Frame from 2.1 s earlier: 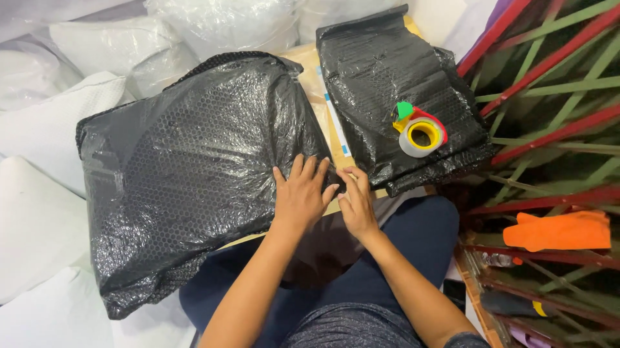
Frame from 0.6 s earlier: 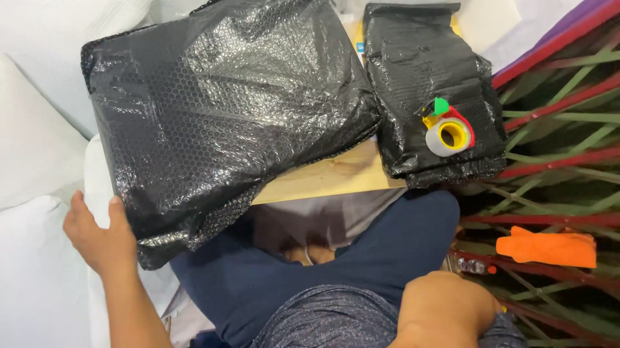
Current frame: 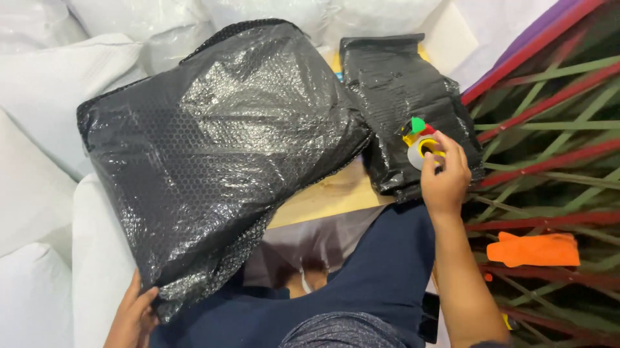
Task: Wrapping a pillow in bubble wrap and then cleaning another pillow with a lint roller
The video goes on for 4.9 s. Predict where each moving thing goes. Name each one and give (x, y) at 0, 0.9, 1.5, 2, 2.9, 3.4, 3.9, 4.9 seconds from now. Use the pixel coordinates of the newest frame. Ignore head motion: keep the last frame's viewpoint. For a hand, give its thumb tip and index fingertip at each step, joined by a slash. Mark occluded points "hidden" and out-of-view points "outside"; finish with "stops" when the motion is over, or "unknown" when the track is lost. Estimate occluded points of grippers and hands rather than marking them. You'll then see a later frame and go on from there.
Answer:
black bubble-wrapped pillow: (218, 159) (230, 150) stops
colorful tape dispenser: (424, 147) (420, 142) (279, 247) (277, 280) (285, 299) (282, 307) (282, 310) (273, 318)
piece of clear tape: hidden hidden hidden hidden hidden (284, 259) (281, 264) (284, 278)
left hand: (157, 285)/(145, 261) (161, 300)/(143, 302) (214, 302)/(191, 280) (257, 284)/(251, 252) (265, 275)/(271, 261) (267, 285)/(274, 271) (276, 288)/(278, 278) (276, 296)/(275, 286)
right hand: (432, 158)/(434, 136) (431, 150)/(439, 139) (271, 255)/(268, 236) (277, 260)/(271, 240) (282, 270)/(286, 269) (287, 264)/(295, 264) (280, 269)/(286, 269) (283, 278)/(284, 277)

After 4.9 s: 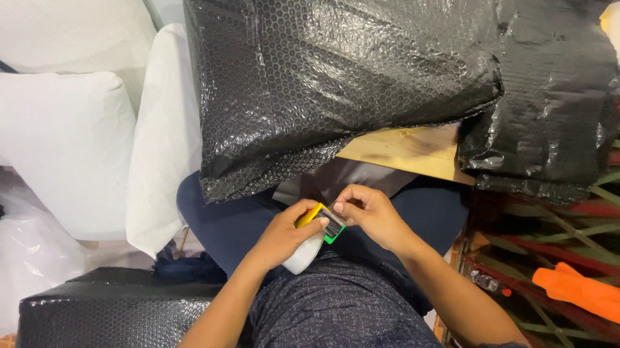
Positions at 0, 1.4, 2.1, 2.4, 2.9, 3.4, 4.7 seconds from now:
colorful tape dispenser: (312, 239) (294, 216) (442, 170) (542, 139) stops
piece of clear tape: (333, 208) (339, 201) hidden hidden hidden (378, 196) (291, 220)
left hand: (326, 222)/(325, 212) (298, 192)/(314, 185) (433, 138)/(453, 125) (380, 181)/(386, 165) (310, 210)/(311, 194) (375, 199)/(377, 186) (286, 222)/(289, 215)
right hand: (333, 208)/(333, 207) (343, 199)/(345, 203) (516, 196)/(504, 196) (595, 169)/(586, 170) (563, 155)/(559, 156) (381, 197)/(391, 188) (293, 217)/(297, 214)

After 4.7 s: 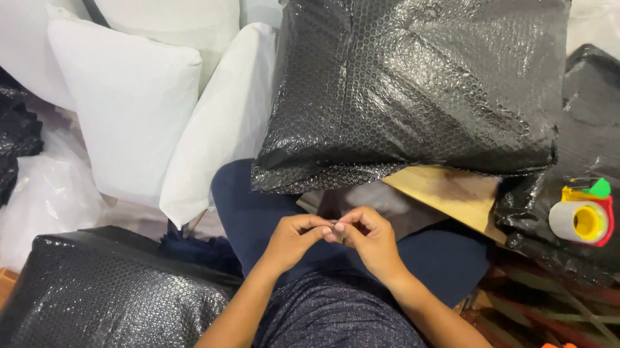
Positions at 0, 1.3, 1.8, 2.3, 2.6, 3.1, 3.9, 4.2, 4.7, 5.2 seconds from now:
black bubble-wrapped pillow: (412, 77) (404, 69) (407, 72) (403, 70) (402, 70) (396, 68) (373, 74) (377, 69) stops
piece of clear tape: (333, 227) (377, 147) (355, 143) (341, 133) (332, 127) (314, 114) (247, 95) (247, 84) (245, 108) (256, 111)
left hand: (329, 227)/(332, 222) (259, 145)/(262, 145) (256, 135)/(258, 138) (262, 154)/(257, 140) (264, 130)/(269, 130) (267, 121)/(266, 124) (259, 137)/(258, 122) (263, 137)/(261, 120) stops
right hand: (335, 225)/(339, 223) (363, 163)/(385, 154) (349, 155)/(366, 141) (352, 152)/(372, 131) (347, 162)/(367, 138) (305, 133)/(318, 115) (262, 113)/(244, 88) (247, 97)/(237, 81) (246, 103)/(244, 100) (256, 107)/(256, 105)

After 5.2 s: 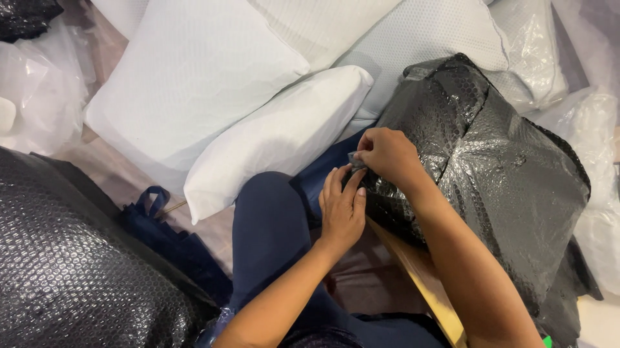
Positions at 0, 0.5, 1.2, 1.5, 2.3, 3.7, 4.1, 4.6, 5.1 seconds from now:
black bubble-wrapped pillow: (480, 186) (479, 188) (483, 188) (483, 184) (498, 178) (510, 215) (486, 212) (506, 224) (535, 198)
piece of clear tape: (356, 159) (356, 163) (368, 153) hidden hidden hidden hidden hidden hidden
left hand: (363, 189)/(365, 170) (362, 189)/(365, 173) (364, 190)/(368, 172) (365, 189)/(366, 174) (372, 181)/(375, 159) (396, 176)/(380, 159) (397, 144)/(375, 135) (448, 172)/(420, 149) (432, 138)/(400, 119)
right hand: (360, 156)/(359, 154) (364, 155)/(363, 155) (376, 139)/(374, 136) (363, 174)/(360, 164) (363, 208)/(366, 156) (547, 288)/(565, 295) (554, 278)/(542, 285) (571, 278)/(572, 278) (575, 300)/outside

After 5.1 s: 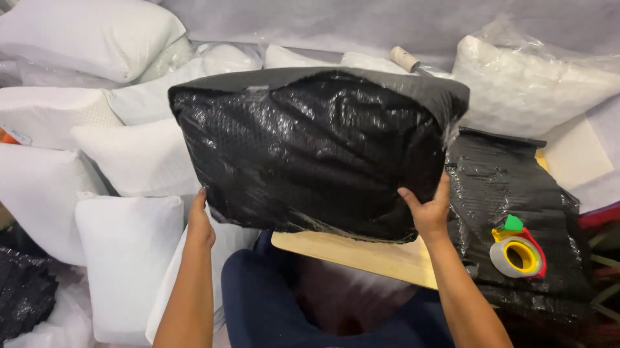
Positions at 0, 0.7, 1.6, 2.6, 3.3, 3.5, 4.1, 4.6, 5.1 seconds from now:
black bubble-wrapped pillow: (318, 155) (271, 250) outside outside outside outside hidden hidden hidden
white wave-textured pillow: (131, 266) (131, 266) (131, 266) (131, 266) (132, 256) (129, 253) outside (234, 186) (338, 182)
left hand: (206, 187)/(204, 188) (168, 269)/(171, 240) outside outside (173, 228)/(147, 233) (150, 243)/(142, 241) outside (175, 244)/(155, 205) (237, 226)/(217, 211)
right hand: (399, 188)/(432, 165) (431, 240)/(421, 226) (226, 337)/(226, 306) (182, 298)/(184, 294) (234, 239)/(233, 239) (235, 237)/(234, 239) (222, 222)/(226, 215) (410, 222)/(404, 195) (427, 207)/(440, 195)

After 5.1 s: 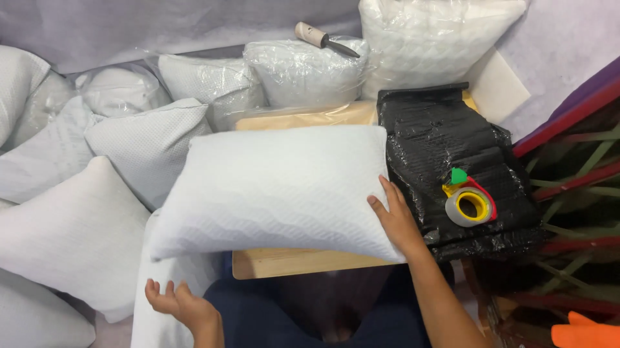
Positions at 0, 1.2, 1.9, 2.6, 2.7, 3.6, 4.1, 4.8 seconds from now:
lint roller: (325, 40) (325, 40) (325, 40) (330, 42) (330, 40) (361, 150) (339, 155) (379, 161)
right hand: (370, 199)/(380, 179) (376, 226)/(368, 210) (258, 294)/(265, 286) (339, 62)/(342, 50) (335, 61)/(341, 49) (355, 184)/(360, 170) (333, 190)/(337, 179) (371, 195)/(377, 191)

